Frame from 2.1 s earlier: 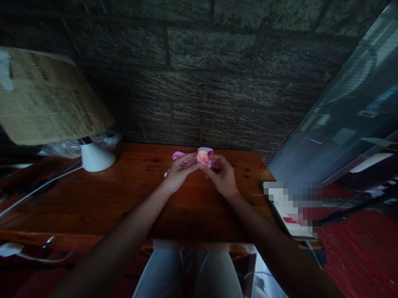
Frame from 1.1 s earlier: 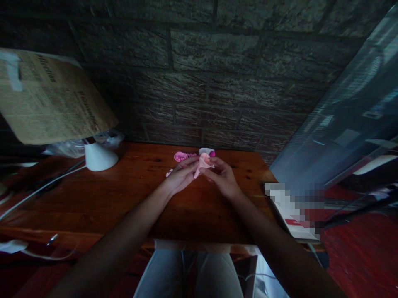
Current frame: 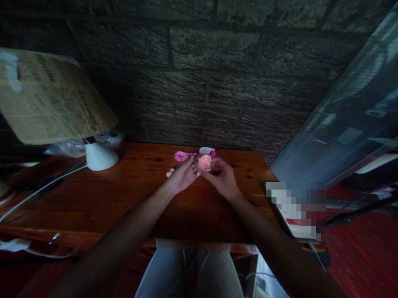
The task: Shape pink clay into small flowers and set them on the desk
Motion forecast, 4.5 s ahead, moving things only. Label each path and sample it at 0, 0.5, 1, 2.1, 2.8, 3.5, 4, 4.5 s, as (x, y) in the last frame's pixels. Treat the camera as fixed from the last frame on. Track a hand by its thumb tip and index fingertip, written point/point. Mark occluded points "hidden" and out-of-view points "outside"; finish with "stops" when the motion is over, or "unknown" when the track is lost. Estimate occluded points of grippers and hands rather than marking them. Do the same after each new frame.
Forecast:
large pale pink clay flower: (205, 163) (207, 160) (203, 159) (202, 163) (196, 181) stops
small pale pink clay piece: (172, 171) (172, 171) (172, 171) (172, 171) (189, 165) (201, 163) (199, 165) (201, 169)
left hand: (196, 155)/(202, 158) (210, 170)/(208, 160) (208, 167)/(207, 159) (186, 158)/(185, 151) (190, 171)/(194, 159) (200, 167)/(202, 158) (200, 171)/(201, 161) (203, 176)/(203, 168)
right hand: (198, 172)/(205, 167) (202, 167)/(210, 164) (201, 167)/(206, 165) (203, 170)/(206, 167) (200, 171)/(198, 166) (208, 163)/(208, 161) (202, 168)/(201, 165) (201, 173)/(201, 170)

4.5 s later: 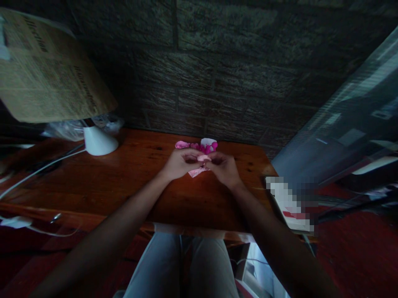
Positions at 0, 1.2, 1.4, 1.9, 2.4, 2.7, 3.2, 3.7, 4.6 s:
small pale pink clay piece: (203, 158) (209, 154) (208, 155) (209, 154) (208, 150) (205, 152) (205, 155) (206, 156) (210, 155)
left hand: (204, 165)/(204, 158) (182, 159)/(182, 161) (183, 160)/(184, 160) (203, 152)/(206, 154) (208, 151)/(210, 151) (208, 155)/(209, 155) (207, 156)/(207, 160) (208, 160)/(208, 159) (176, 160)/(174, 156)
right hand: (202, 162)/(202, 160) (211, 154)/(210, 152) (211, 154)/(210, 152) (207, 155)/(207, 153) (210, 151)/(210, 148) (208, 152)/(208, 152) (206, 155)/(207, 155) (205, 156)/(205, 155) (210, 153)/(209, 152)

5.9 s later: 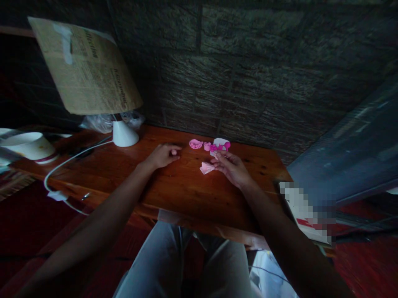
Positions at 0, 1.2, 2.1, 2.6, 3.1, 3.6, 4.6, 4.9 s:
left hand: (178, 158)/(182, 153) (221, 153)/(221, 153) (221, 150)/(221, 154) (223, 158)/(225, 153) (221, 155)/(223, 153) (219, 152)/(219, 138) (222, 149)/(225, 154) (222, 153)/(223, 152)
right hand: (217, 156)/(214, 155) (220, 155)/(220, 153) (221, 154)/(221, 148) (223, 154)/(224, 152) (223, 155)/(222, 153) stops

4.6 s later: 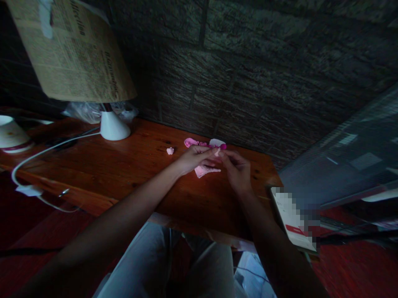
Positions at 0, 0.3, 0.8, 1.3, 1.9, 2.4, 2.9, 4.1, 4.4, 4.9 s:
small pale pink clay piece: (217, 152) (218, 152) (218, 151) (213, 157) (215, 159) stops
left hand: (219, 151)/(221, 156) (218, 154)/(219, 154) (218, 152)/(215, 157) (219, 161)/(216, 160) (219, 161)/(222, 158) (221, 167)/(225, 160) (221, 165)/(222, 157) (221, 167)/(220, 160) (219, 167)/(216, 164) (220, 167)/(220, 155)
right hand: (220, 154)/(218, 154) (217, 155)/(217, 153) (221, 152)/(218, 148) (218, 154)/(213, 159) (215, 160)/(211, 157) (214, 161)/(213, 159) (220, 156)/(216, 159) (220, 155)/(211, 158) (217, 160)/(212, 163) (215, 161)/(215, 164)

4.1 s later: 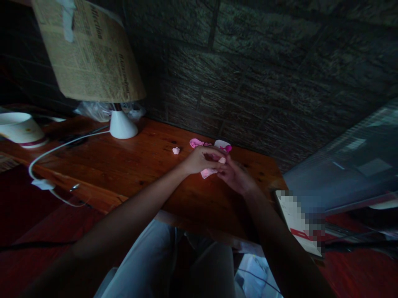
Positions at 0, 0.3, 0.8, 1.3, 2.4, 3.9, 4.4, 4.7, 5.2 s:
left hand: (227, 167)/(226, 159) (225, 167)/(222, 164) (225, 167)/(226, 154) (227, 163)/(227, 157) (227, 157)/(227, 159) (229, 157)/(218, 164) (227, 153)/(217, 165) (227, 157)/(220, 166) (227, 152)/(217, 164)
right hand: (226, 155)/(217, 158) (223, 160)/(217, 163) (221, 161)/(221, 164) (225, 156)/(222, 161) (226, 154)/(227, 168) (231, 153)/(224, 172) (226, 155)/(223, 167) stops

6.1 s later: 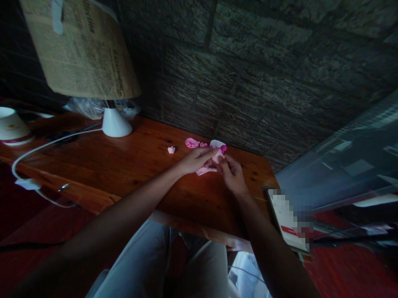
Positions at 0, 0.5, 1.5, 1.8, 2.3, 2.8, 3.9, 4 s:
left hand: (221, 148)/(211, 162) (220, 157)/(213, 164) (222, 159)/(214, 165) (220, 158)/(212, 163) stops
right hand: (219, 155)/(219, 167) (218, 157)/(218, 168) (222, 153)/(218, 157) (219, 155)/(216, 157) (225, 151)/(220, 153) (220, 154)/(216, 158) (222, 153)/(219, 153) (222, 154)/(220, 154)

